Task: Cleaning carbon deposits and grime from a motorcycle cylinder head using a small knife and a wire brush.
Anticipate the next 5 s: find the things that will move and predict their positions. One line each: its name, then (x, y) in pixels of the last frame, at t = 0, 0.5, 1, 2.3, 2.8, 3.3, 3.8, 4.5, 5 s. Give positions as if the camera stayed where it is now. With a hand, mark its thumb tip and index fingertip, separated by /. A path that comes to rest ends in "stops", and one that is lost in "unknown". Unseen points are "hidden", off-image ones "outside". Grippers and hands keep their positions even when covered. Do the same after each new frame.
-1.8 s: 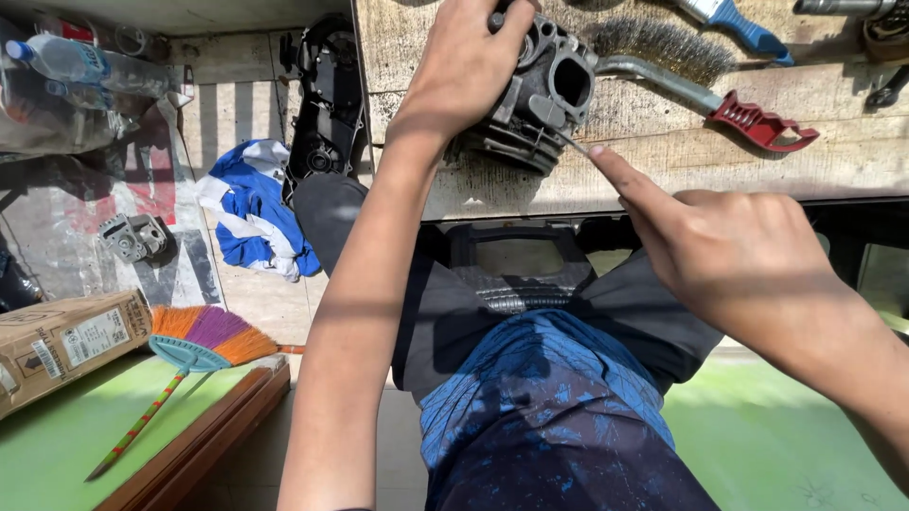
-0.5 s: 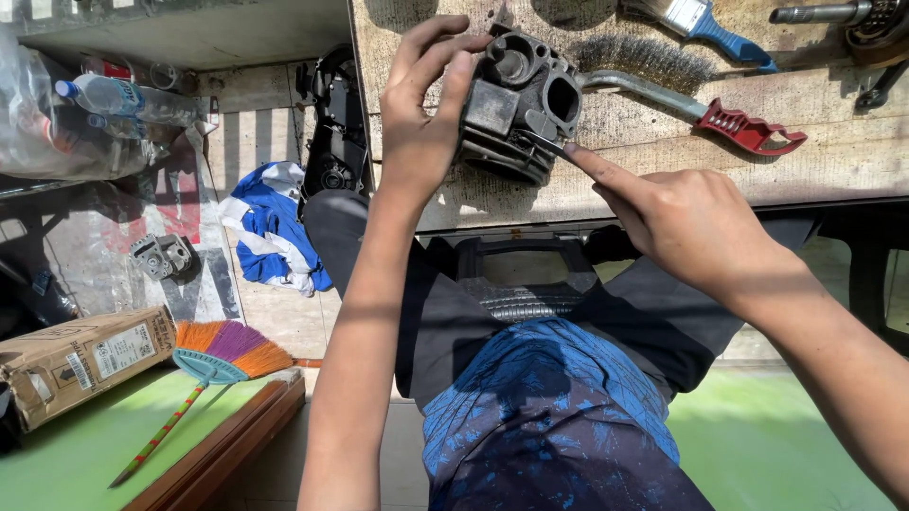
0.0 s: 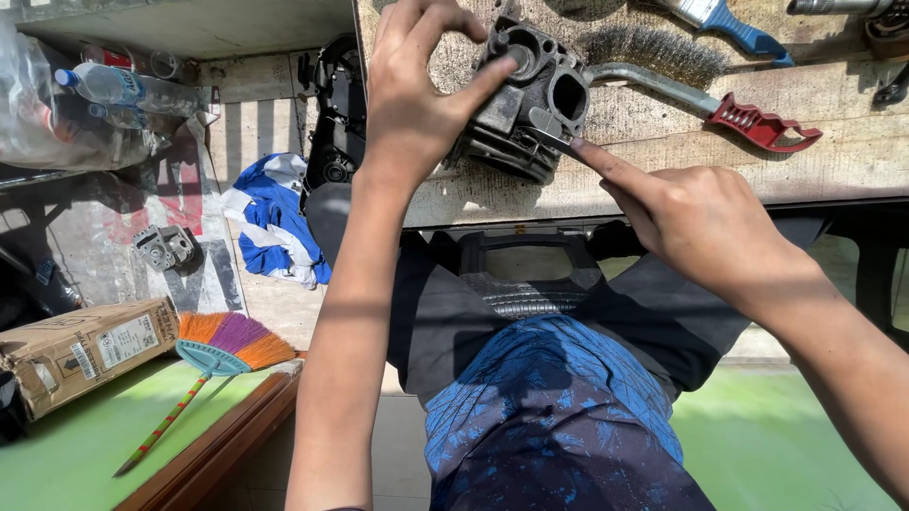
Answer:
small knife with maroon handle: (571, 148) (568, 148) (564, 153) (542, 164) (527, 159) (523, 157) (526, 185) (529, 160) (518, 159)
left hand: (508, 60)/(483, 50) (511, 69)/(495, 31) (495, 70)/(483, 33) (509, 79)/(489, 18) (494, 76)/(491, 27) (474, 78)/(476, 29) (470, 83)/(473, 34) stops
right hand: (633, 199)/(585, 139) (631, 196)/(582, 137) (625, 194)/(579, 139) (598, 210)/(550, 145) (590, 206)/(534, 135) (580, 203)/(526, 135) (570, 218)/(525, 154) (611, 226)/(532, 137) (553, 195)/(523, 137)

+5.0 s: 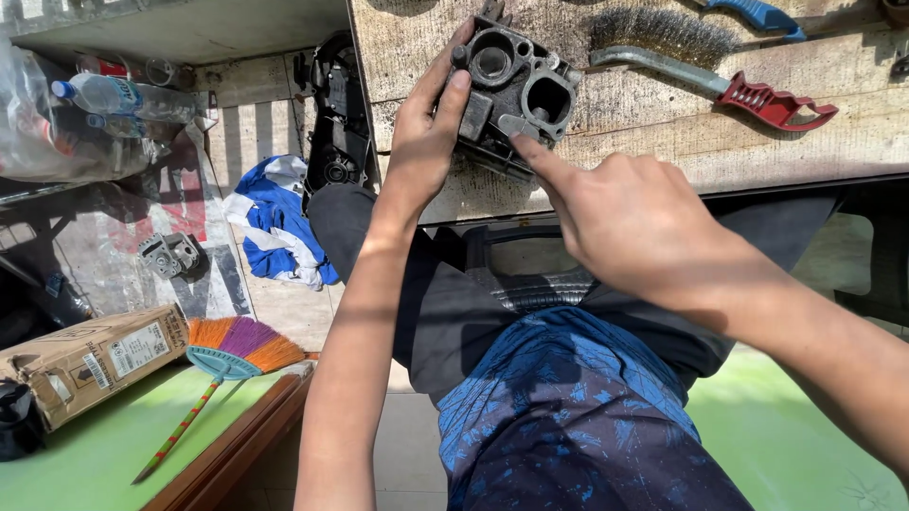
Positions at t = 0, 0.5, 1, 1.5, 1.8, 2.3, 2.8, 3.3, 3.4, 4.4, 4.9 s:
grimy metal cylinder head: (507, 98) (511, 95) (510, 98) (511, 92) (506, 91) (505, 79) (517, 94) (514, 92) (514, 95) (515, 91) (513, 98)
small knife with maroon handle: (523, 153) (517, 157) (530, 158) hidden hidden hidden (549, 148) (547, 146) (552, 147) (567, 155) (560, 154)
right hand: (561, 190)/(527, 130) (568, 209)/(526, 147) (594, 200)/(535, 138) (564, 146)/(548, 126) (574, 145)/(576, 147) (561, 145)/(570, 163) (601, 154)/(559, 140) (648, 195)/(555, 132) (652, 190)/(559, 130) (626, 210)/(582, 131) (625, 182)/(567, 131)

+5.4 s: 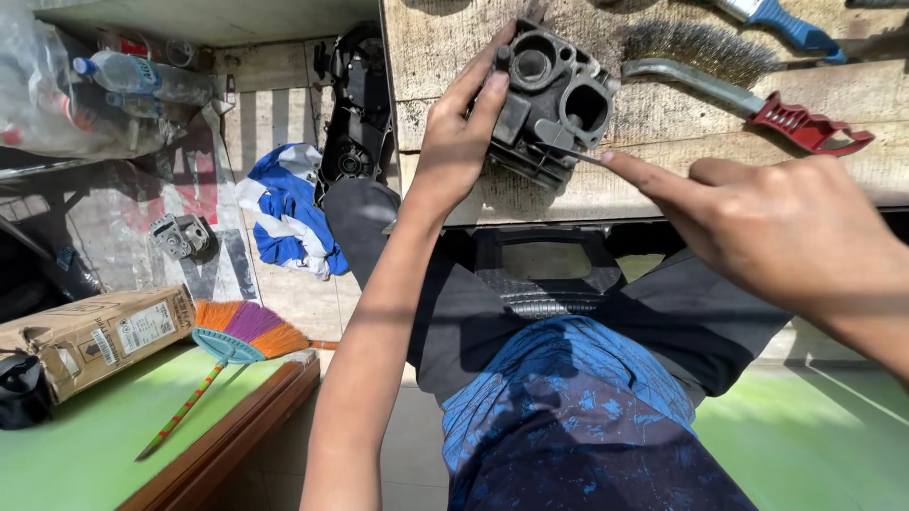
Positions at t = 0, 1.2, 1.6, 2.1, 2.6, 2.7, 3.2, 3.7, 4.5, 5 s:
grimy metal cylinder head: (548, 106) (543, 104) (544, 100) (538, 100) (543, 96) (543, 100) (539, 101) (539, 90) (545, 98) (546, 96)
small knife with maroon handle: (602, 163) (594, 200) (576, 185) (613, 197) (665, 166) (665, 153) (650, 124) (616, 128) (643, 99) (664, 86)
left hand: (504, 89)/(508, 37) (503, 86)/(505, 38) (496, 85)/(499, 35) (497, 78)/(496, 30) (500, 78)/(498, 29) (502, 78)/(498, 26) (515, 60)/(518, 28) (513, 54)/(524, 23) (519, 67)/(525, 19) (522, 67)/(517, 26)
right hand: (672, 199)/(608, 148) (628, 244)/(586, 170) (617, 232)/(575, 160) (648, 232)/(624, 164) (707, 197)/(669, 146) (710, 191)/(675, 144) (712, 141)/(657, 114) (663, 147)/(612, 111) (699, 111)/(649, 69) (729, 101)/(669, 51)

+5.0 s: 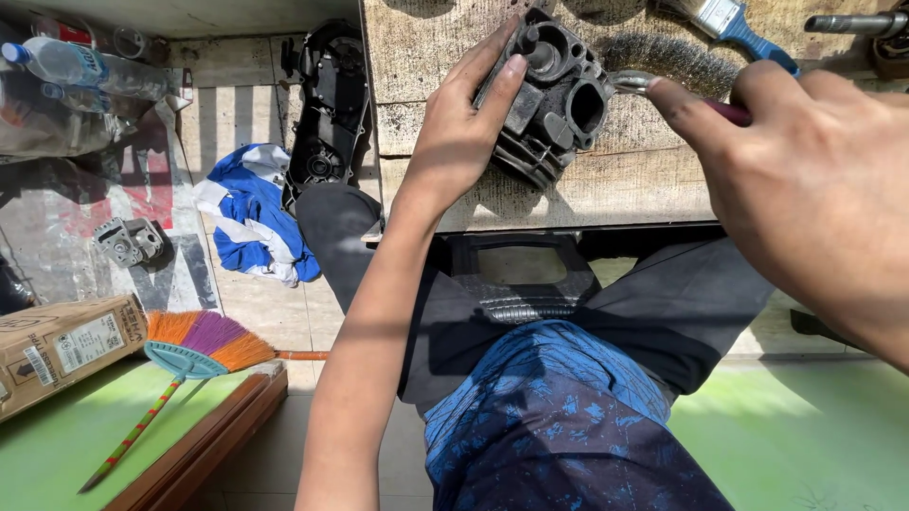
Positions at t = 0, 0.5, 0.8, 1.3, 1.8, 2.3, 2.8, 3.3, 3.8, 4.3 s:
small knife with maroon handle: (668, 95) (671, 85) (655, 48) (668, 51) (657, 50) (688, 80) (661, 60) (701, 69) (703, 71) (678, 80)
left hand: (524, 69)/(514, 25) (525, 70)/(516, 23) (524, 73)/(518, 24) (529, 64)/(519, 18) (531, 64)/(521, 22) (542, 60)/(532, 22) (543, 48)/(536, 14) (525, 57)/(528, 26) (556, 59)/(549, 28) (552, 57)/(545, 26)
right hand: (732, 112)/(674, 60) (710, 91)/(668, 55) (744, 43)/(666, 27) (764, 56)/(660, 37) (691, 68)/(664, 48) (722, 87)/(663, 61) (749, 76)/(668, 52) (708, 83)/(716, 59) (715, 87)/(719, 64) (746, 94)/(687, 54)

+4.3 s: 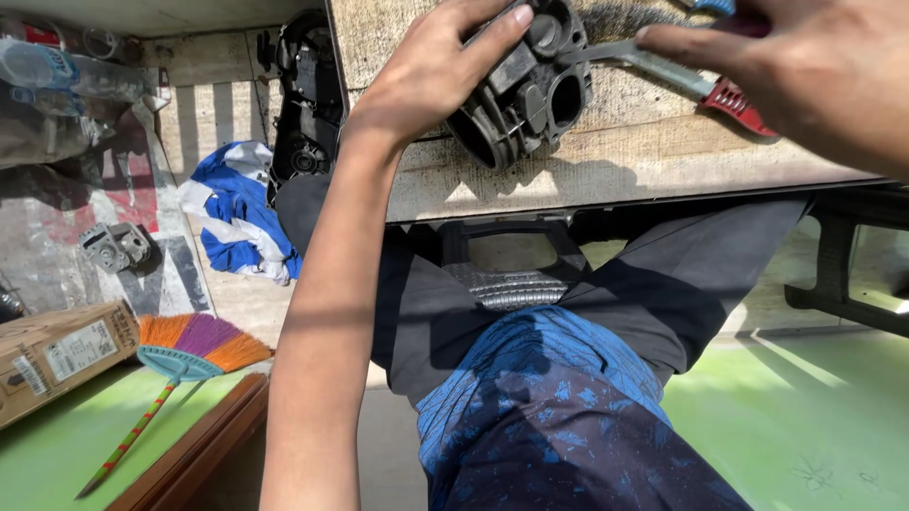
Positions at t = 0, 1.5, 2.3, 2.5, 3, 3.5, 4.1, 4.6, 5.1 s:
small knife with maroon handle: (656, 47) (670, 64) (670, 41) (680, 66) (664, 48) (666, 56) (663, 49) (660, 54) (705, 35)
left hand: (525, 22)/outside (532, 29)/(524, 5) (540, 18)/(530, 23) (528, 29)/(521, 1) (528, 25)/outside (532, 20)/(524, 1) (529, 19)/outside stops
right hand: (725, 59)/(664, 19) (726, 58)/(639, 40) (646, 71)/(693, 102) (726, 67)/(630, 52) (718, 81)/(655, 35) (737, 52)/(637, 34) (716, 78)/(655, 25) (715, 76)/(653, 21) (736, 55)/(717, 21)

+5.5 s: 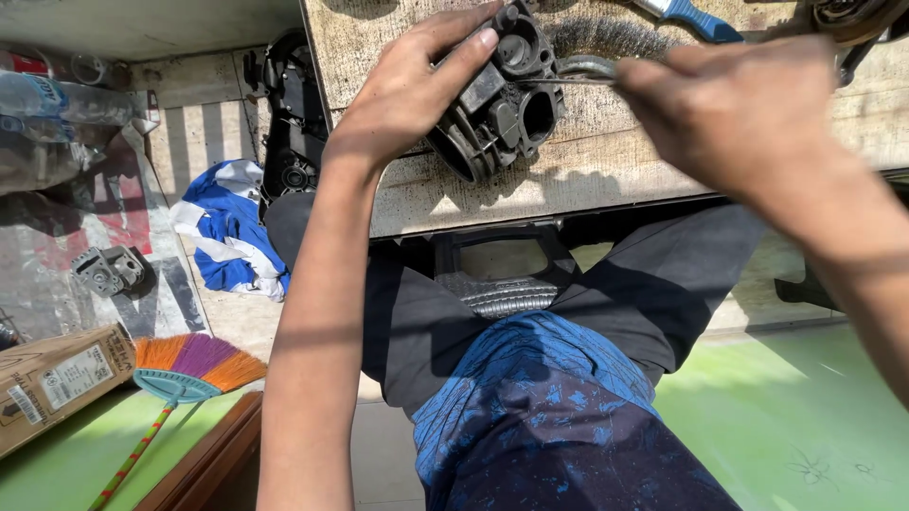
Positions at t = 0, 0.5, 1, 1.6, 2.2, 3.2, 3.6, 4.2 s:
grimy metal cylinder head: (500, 97) (501, 97) (497, 96) (508, 84) (495, 88) (493, 92) (489, 83) (485, 84)
small knife with maroon handle: (614, 82) (617, 78) (626, 75) (586, 97) (547, 141) (514, 125) (522, 142) (540, 156)
left hand: (493, 39)/(490, 6) (493, 45)/(493, 6) (479, 47)/(482, 10) (477, 35)/(487, 6) (458, 63)/(445, 54) (453, 59)/(425, 69) (446, 56)/(424, 66) (437, 58)/(425, 53)
right hand: (635, 61)/(648, 65) (643, 60)/(657, 67) (636, 71)/(662, 92) (615, 175)/(594, 89) (580, 198)/(545, 115) (539, 198)/(515, 110) (533, 214)/(529, 126) (566, 209)/(563, 140)

